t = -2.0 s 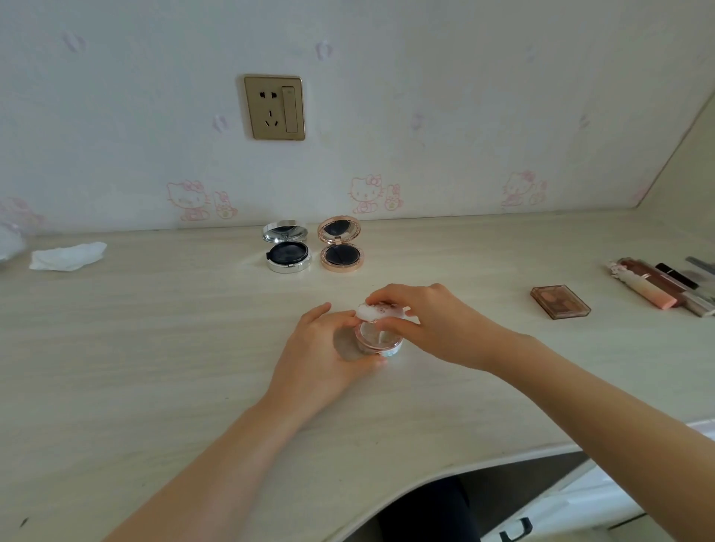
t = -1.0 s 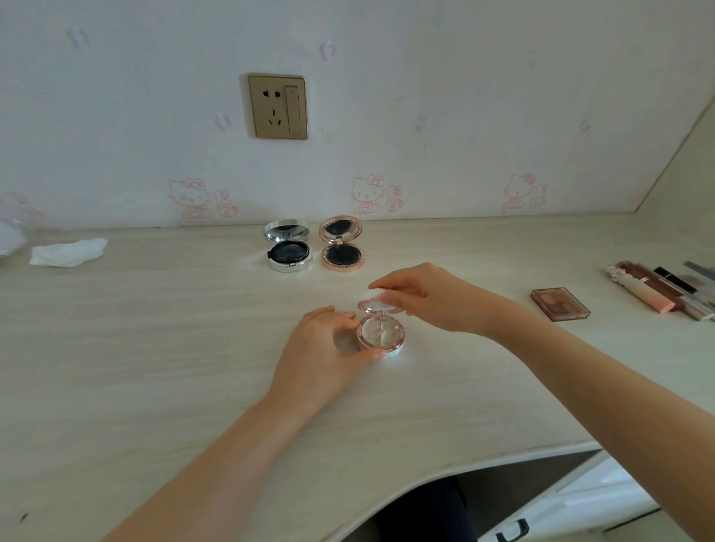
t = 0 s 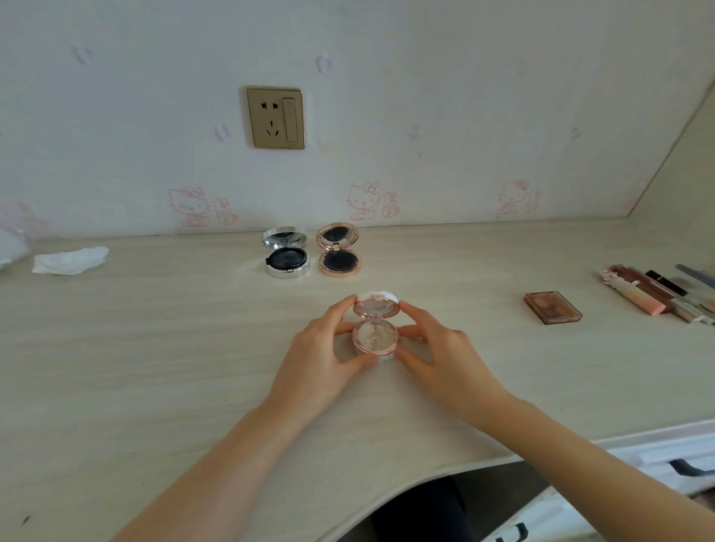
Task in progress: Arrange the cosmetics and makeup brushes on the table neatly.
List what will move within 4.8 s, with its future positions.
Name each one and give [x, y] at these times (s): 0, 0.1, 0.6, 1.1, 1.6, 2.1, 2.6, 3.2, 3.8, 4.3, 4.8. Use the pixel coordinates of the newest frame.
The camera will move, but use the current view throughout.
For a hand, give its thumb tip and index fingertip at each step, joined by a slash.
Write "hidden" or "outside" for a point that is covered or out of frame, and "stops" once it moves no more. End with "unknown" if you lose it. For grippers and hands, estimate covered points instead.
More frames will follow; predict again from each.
small white round compact: [377, 329] [377, 329] [397, 291] [403, 263] [392, 257] [388, 251] stops
brown four-shade eyeshadow palette: [553, 307] [553, 307] [553, 307] [553, 307] [553, 307] [553, 307] [553, 307] [553, 307] [551, 304] [550, 303] [497, 295]
left hand: [386, 357]/[357, 292] [387, 358]/[360, 296] [408, 313]/[383, 263] [410, 276]/[386, 240] [395, 285]/[388, 258] [392, 284]/[382, 253] [394, 282]/[389, 254] [510, 304]/[499, 289] [549, 310]/[527, 292] [536, 313]/[530, 276] [486, 313]/[466, 262]
right hand: [393, 344]/[396, 295] [390, 348]/[394, 297] [408, 309]/[414, 270] [410, 277]/[419, 253] [401, 271]/[401, 260] [397, 264]/[396, 253] [413, 264]/[414, 250] [549, 291]/[547, 280] [568, 306]/[566, 322] [566, 299]/[559, 300] [514, 289]/[507, 272]

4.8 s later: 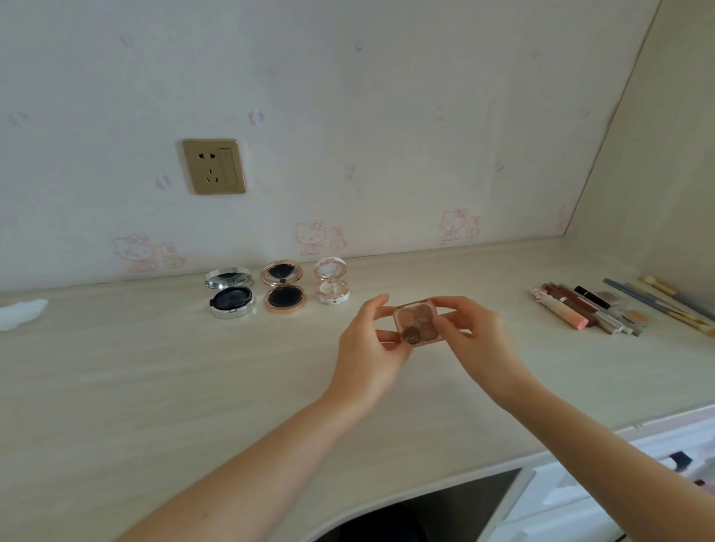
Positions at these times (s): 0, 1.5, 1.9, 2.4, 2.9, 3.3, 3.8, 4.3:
brown four-shade eyeshadow palette: [418, 323] [271, 363] [267, 365] [284, 372] [289, 378] [289, 378] [288, 377] [273, 368]
left hand: [411, 341]/[391, 292] [259, 345]/[291, 352] [259, 347]/[289, 355] [258, 367]/[254, 351] [286, 400]/[283, 376] [286, 400]/[281, 378] [286, 399]/[284, 377] [269, 383]/[273, 368]
right hand: [436, 315]/[429, 299] [264, 390]/[264, 340] [283, 341]/[272, 328] [298, 332]/[287, 330] [296, 339]/[284, 337] [301, 334]/[286, 337] [313, 366]/[311, 332] [296, 380]/[294, 344]

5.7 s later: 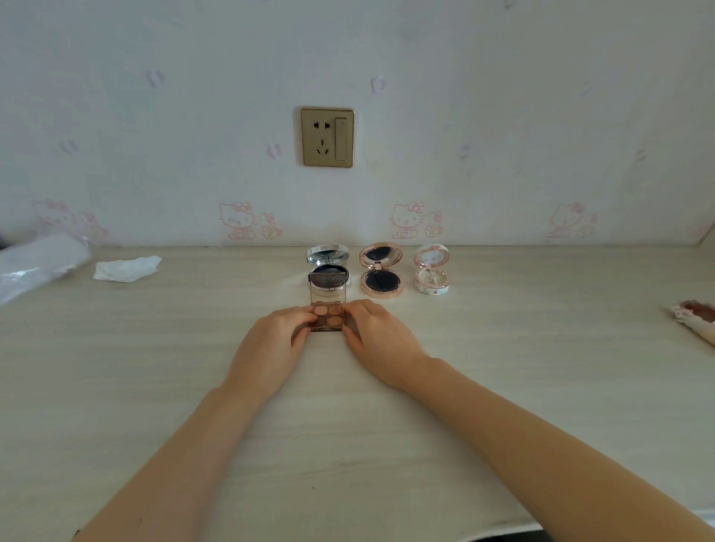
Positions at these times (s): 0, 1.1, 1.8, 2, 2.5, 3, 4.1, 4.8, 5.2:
pink single eyeshadow in clear case: hidden outside outside outside outside outside outside [564, 306] [478, 332]
left hand: [305, 330]/[318, 316] [514, 335]/[527, 323] [679, 332]/[697, 332] [701, 319]/[701, 326] outside outside outside [563, 304]/[571, 296] [470, 328]/[484, 319]
right hand: [346, 323]/[345, 305] [600, 358]/[591, 323] outside outside outside outside outside [576, 322]/[558, 322] [499, 342]/[504, 338]

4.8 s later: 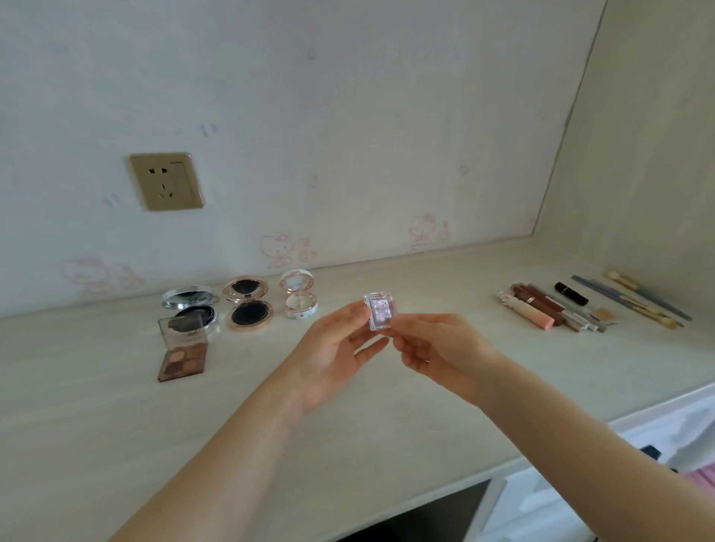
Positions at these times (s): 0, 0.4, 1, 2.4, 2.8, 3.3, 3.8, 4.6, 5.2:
pink single eyeshadow in clear case: [380, 311] [307, 350] [263, 383] [258, 374] [249, 385] [249, 392] [249, 393] [254, 359] [251, 349]
left hand: [373, 310]/[389, 300] [293, 348]/[313, 336] [246, 381]/[273, 371] [241, 369]/[266, 371] [229, 395]/[228, 375] [236, 410]/[238, 405] [235, 409]/[238, 405] [236, 372]/[241, 370] [235, 354]/[239, 357]
right hand: [388, 324]/[382, 326] [328, 355]/[335, 350] [251, 403]/[255, 361] [272, 342]/[268, 345] [266, 343]/[255, 347] [252, 359]/[243, 358] [264, 362]/[255, 331] [262, 361]/[264, 345] [261, 349]/[263, 341]

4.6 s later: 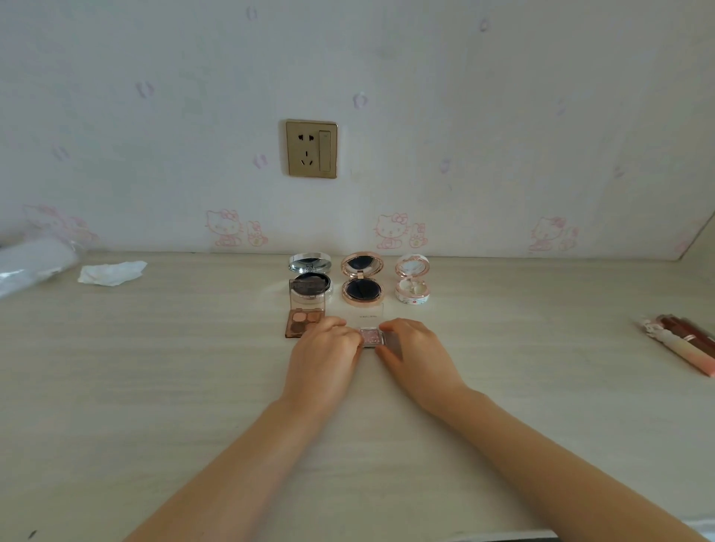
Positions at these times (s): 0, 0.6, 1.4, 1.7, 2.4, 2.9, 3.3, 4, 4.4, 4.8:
orange single eyeshadow in clear case: outside outside outside outside hidden hidden outside outside [611, 337] [473, 365]
left hand: [356, 345]/[358, 344] [355, 328]/[355, 331] [492, 362]/[495, 352] [609, 374]/[612, 368] outside outside outside outside [602, 328]/[600, 325] [469, 350]/[472, 350]
right hand: [380, 341]/[380, 324] [378, 328]/[378, 320] [539, 371]/[539, 337] [677, 391]/[672, 358] outside outside outside outside [631, 343]/[623, 329] [485, 378]/[477, 332]

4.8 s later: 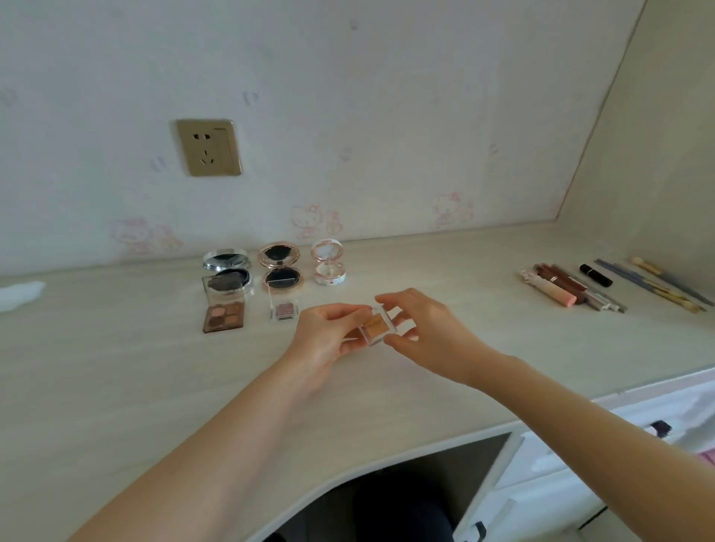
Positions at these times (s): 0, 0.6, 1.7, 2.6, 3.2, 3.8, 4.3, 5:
orange single eyeshadow in clear case: [377, 326] [309, 323] [310, 329] [331, 348] [330, 347] [329, 348] [339, 330] [331, 303]
left hand: [370, 313]/[374, 313] [300, 312]/[320, 311] [301, 319]/[315, 317] [324, 358]/[330, 346] [324, 358]/[329, 346] [323, 362]/[327, 347] [331, 346]/[332, 342] [323, 308]/[327, 305]
right hand: [385, 335]/[376, 298] [318, 336]/[317, 311] [326, 304]/[316, 304] [327, 319]/[331, 324] [331, 316]/[321, 314] [340, 356]/[347, 325] [356, 340]/[353, 322] [346, 305]/[345, 294]

